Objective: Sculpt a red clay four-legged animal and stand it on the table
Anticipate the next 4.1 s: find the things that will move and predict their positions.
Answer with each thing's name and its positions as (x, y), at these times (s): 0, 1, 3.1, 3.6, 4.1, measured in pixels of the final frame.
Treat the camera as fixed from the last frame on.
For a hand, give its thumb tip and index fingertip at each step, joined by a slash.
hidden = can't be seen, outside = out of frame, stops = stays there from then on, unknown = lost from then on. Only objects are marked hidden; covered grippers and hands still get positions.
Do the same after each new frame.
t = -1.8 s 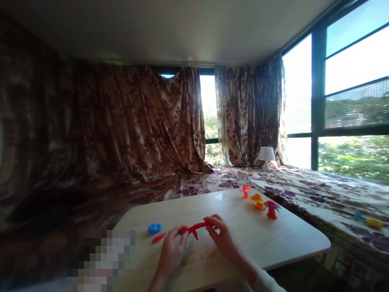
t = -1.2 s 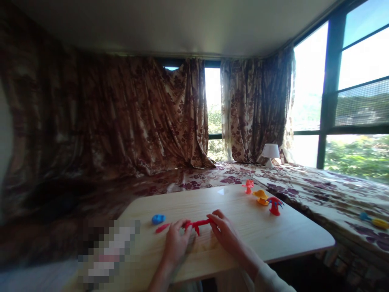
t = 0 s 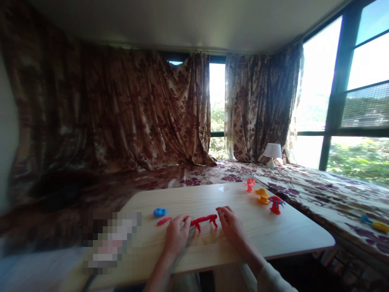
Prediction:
small tapered red clay piece: (163, 221) (164, 220) (200, 258) hidden hidden
left hand: (191, 217)/(190, 217) (166, 218)/(162, 217) unknown
right hand: (216, 211)/(215, 211) (219, 210)/(215, 212) (202, 267)/(191, 265) (206, 257)/(200, 259) (225, 227)/(219, 228)

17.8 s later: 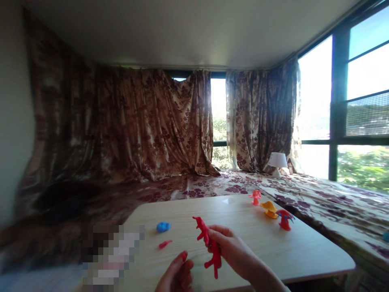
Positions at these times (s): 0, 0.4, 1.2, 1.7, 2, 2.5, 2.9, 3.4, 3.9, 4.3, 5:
red clay four-legged animal: (210, 243) (209, 242) (203, 247) (203, 251) (207, 249) (208, 250) (209, 250) (186, 246) (147, 243) (182, 235) (201, 234)
right hand: (206, 231)/(202, 241) (203, 233)/(200, 234) (199, 246)/(195, 244) (200, 250)/(195, 250) (202, 244)/(198, 244) (203, 243)/(197, 245) (203, 244)/(199, 245) (202, 225)/(202, 235) (167, 242)/(168, 233) (196, 232)/(191, 229) (203, 233)/(200, 243)

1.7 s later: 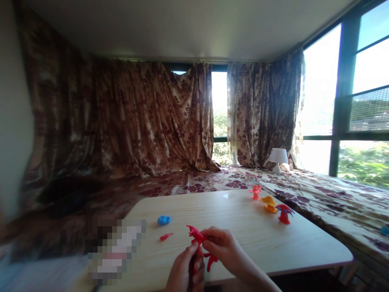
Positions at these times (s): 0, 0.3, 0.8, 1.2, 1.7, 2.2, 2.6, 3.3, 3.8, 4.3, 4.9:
red clay four-legged animal: (203, 243) (207, 241) (208, 242) (208, 242) (187, 239) (148, 235) (182, 227) (201, 226) (208, 225) (209, 227) (212, 221)
left hand: (199, 239)/(201, 256) (192, 235)/(202, 253) (206, 245)/(198, 234) (201, 244)/(194, 234) (179, 236)/(176, 239) (135, 241)/(136, 242) (174, 226)/(172, 233) (192, 229)/(193, 233) (195, 235)/(198, 242) (208, 244)/(206, 242) (210, 245)/(206, 236)
right hand: (199, 242)/(195, 241) (202, 236)/(198, 236) (203, 235)/(197, 237) (203, 236)/(199, 237) (202, 218)/(202, 228) (168, 234)/(168, 226) (196, 225)/(192, 222) (203, 226)/(200, 236) (210, 226)/(204, 231) (212, 227)/(206, 228) (213, 223)/(209, 226)

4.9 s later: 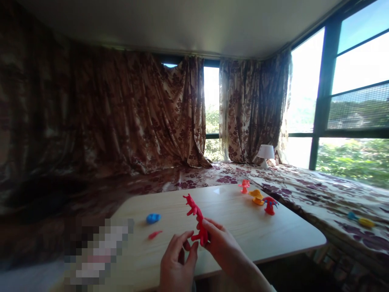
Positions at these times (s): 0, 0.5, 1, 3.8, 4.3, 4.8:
red clay four-legged animal: (199, 217) (196, 220) (198, 221) (196, 224) (194, 229) (190, 232)
right hand: (200, 220)/(196, 223) (200, 221)/(197, 224) (201, 223)/(197, 227) (198, 228)/(192, 226) (197, 230)/(191, 227) (194, 235)/(189, 233)

